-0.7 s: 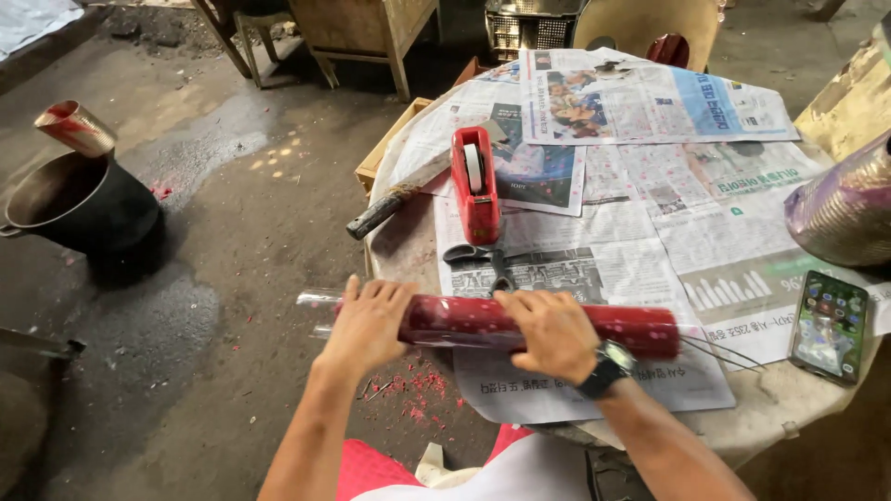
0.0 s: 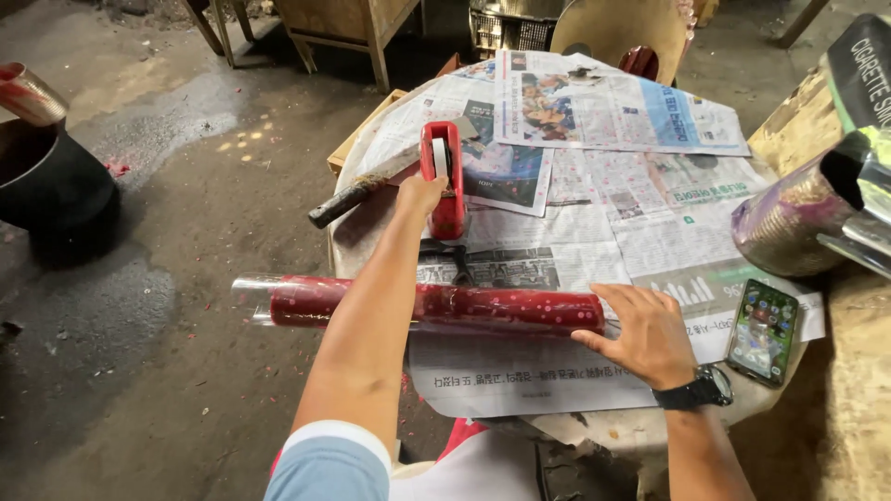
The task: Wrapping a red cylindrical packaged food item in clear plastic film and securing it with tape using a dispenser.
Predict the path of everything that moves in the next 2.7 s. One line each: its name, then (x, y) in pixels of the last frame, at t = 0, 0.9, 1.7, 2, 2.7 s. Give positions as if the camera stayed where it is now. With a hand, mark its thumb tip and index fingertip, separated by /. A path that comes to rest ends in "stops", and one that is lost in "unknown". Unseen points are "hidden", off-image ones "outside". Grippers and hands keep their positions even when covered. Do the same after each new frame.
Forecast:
strip of clear tape: hidden (449, 202) (598, 287) (596, 286) (587, 291)
left hand: (451, 182)/(433, 187) (451, 209)/(449, 212) (597, 292)/(595, 301) (593, 289)/(593, 298) (586, 293)/(579, 285)
right hand: (573, 330)/(589, 286) (597, 297)/(592, 286) (602, 285)/(600, 285) (606, 286)/(598, 287) (581, 311)/(597, 287)

